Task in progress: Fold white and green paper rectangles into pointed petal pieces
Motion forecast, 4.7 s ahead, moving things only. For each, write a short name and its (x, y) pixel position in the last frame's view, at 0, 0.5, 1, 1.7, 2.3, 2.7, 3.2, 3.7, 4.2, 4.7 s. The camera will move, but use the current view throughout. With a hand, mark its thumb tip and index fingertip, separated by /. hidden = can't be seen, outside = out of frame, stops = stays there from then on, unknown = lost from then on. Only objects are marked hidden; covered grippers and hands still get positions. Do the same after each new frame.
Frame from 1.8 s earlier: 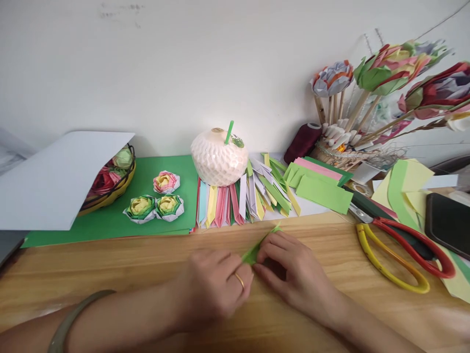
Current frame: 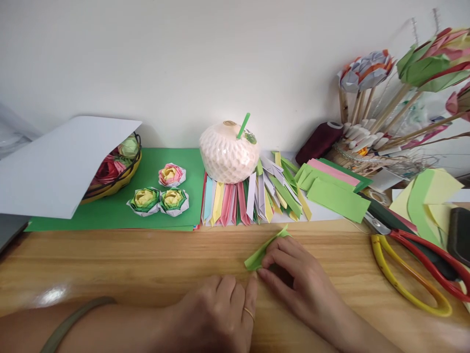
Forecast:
light green paper rectangle: (263, 251) (262, 250) (261, 249) (264, 259) (279, 291) (278, 288) stops
left hand: (247, 296)/(257, 278) (245, 291)/(253, 275) (244, 290)/(253, 273) (239, 278)/(249, 260) (253, 269)/(250, 260) (255, 264)/(254, 259) stops
right hand: (263, 265)/(266, 275) (265, 261)/(267, 273) (265, 259)/(266, 270) (273, 284)/(256, 281) (275, 257)/(263, 250) (271, 251)/(266, 246) (272, 251)/(264, 255) (271, 255)/(262, 256) (270, 259)/(263, 258) (273, 260)/(259, 251)

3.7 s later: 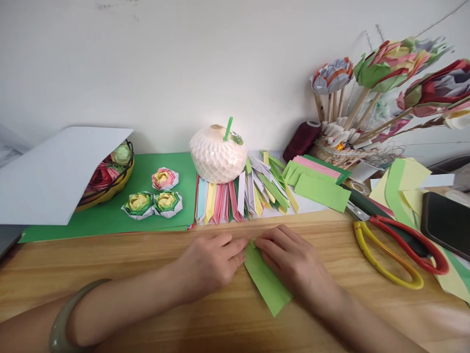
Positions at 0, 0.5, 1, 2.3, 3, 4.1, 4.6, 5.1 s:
light green paper rectangle: (267, 277) (266, 278) (266, 278) (260, 254) (261, 252) (261, 251) (261, 254) (271, 282)
left hand: (245, 255)/(246, 249) (246, 255)/(245, 252) (246, 254)/(245, 251) (252, 283)/(250, 282) (250, 283)/(244, 290) (253, 287)/(250, 286) (249, 266)/(248, 263) (249, 266)/(244, 270)
right hand: (262, 246)/(254, 249) (261, 250)/(255, 250) (264, 251)/(252, 244) (275, 276)/(271, 286) (273, 266)/(276, 279) (273, 262)/(271, 274) (273, 281)/(257, 275) (272, 250)/(272, 251)

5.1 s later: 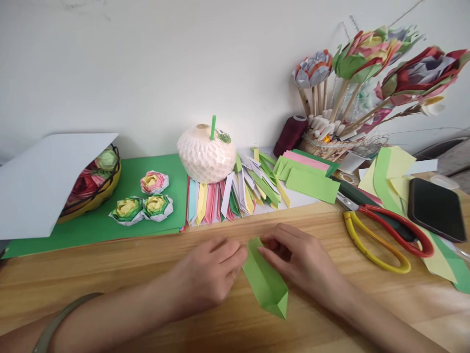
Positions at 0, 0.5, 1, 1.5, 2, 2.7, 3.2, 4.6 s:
light green paper rectangle: (264, 277) (265, 280) (264, 282) (265, 281) (266, 266) (255, 245) (254, 241) (253, 241)
left hand: (242, 263)/(238, 268) (244, 260)/(242, 262) (242, 263)/(250, 255) (242, 262)/(250, 255) (240, 271)/(246, 260) (242, 258)/(241, 263) (237, 247)/(239, 256) (234, 243)/(234, 251)
right hand: (264, 246)/(265, 247) (265, 253)/(256, 255) (264, 260)/(259, 261) (274, 260)/(258, 261) (296, 276)/(284, 275) (279, 256)/(272, 255) (276, 246)/(275, 254) (272, 239)/(274, 249)

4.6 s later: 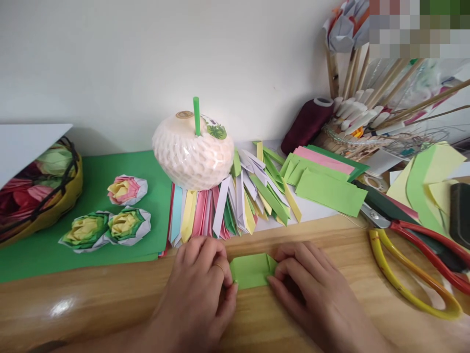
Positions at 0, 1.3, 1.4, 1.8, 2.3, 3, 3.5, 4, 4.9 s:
light green paper rectangle: (252, 271) (253, 273) (254, 275) (253, 279) (258, 287) (245, 300) (253, 293) (254, 289) (252, 280)
left hand: (227, 274)/(227, 286) (246, 288)/(247, 289) (244, 293)/(252, 288) (227, 317)/(234, 295) (221, 298)/(229, 286) (236, 292)/(244, 282) (229, 293)/(240, 285) (234, 301)/(230, 297) (233, 282)/(229, 295)
right hand: (276, 270)/(280, 283) (290, 318)/(263, 292) (295, 321)/(266, 292) (301, 313)/(273, 290) (310, 336)/(280, 321) (276, 301)/(259, 283) (284, 303)/(265, 287) (285, 295)/(279, 298) (277, 280)/(280, 293)

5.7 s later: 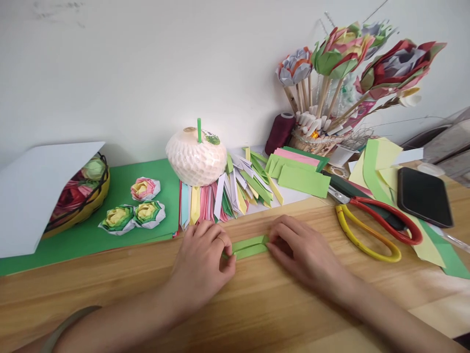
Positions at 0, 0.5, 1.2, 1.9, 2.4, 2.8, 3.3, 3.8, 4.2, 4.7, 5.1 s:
light green paper rectangle: (249, 247) (247, 246) (248, 250) (247, 248) (246, 249) (244, 249) (241, 243) (243, 244) (242, 244) (243, 246) (238, 249)
left hand: (226, 251)/(227, 256) (233, 263)/(245, 254) (234, 267)/(237, 261) (233, 259)/(234, 262) (233, 252)/(238, 255) (234, 248)/(231, 258) (227, 244)/(225, 248) (228, 241)/(226, 251) (226, 240)/(221, 246) (227, 243)/(229, 242) (232, 247)/(232, 252)
right hand: (272, 239)/(272, 246) (270, 260)/(252, 250) (269, 257)/(262, 249) (265, 249)/(271, 259) (258, 251)/(269, 255) (257, 245)/(266, 250) (255, 240)/(263, 243) (256, 237)/(262, 244) (255, 235)/(262, 239) (261, 241)/(263, 245) (248, 251)/(243, 254)

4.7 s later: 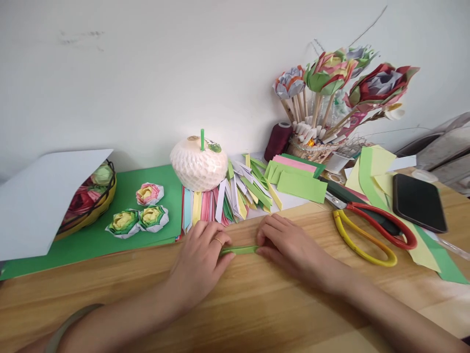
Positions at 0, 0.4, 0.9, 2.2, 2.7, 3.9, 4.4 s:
light green paper rectangle: (243, 250) (239, 253) (234, 260) (245, 245) (245, 257) (247, 241) (273, 179)
left hand: (228, 247)/(230, 246) (233, 250)/(233, 255) (242, 263)/(238, 267) (225, 241)/(231, 260) (239, 255)/(242, 263) (222, 240)/(227, 254) (227, 243)/(235, 253)
right hand: (260, 245)/(263, 249) (248, 254)/(244, 257) (244, 258)/(245, 266) (264, 244)/(247, 246) (245, 258)/(240, 257) (267, 233)/(277, 252) (287, 191)/(276, 182)

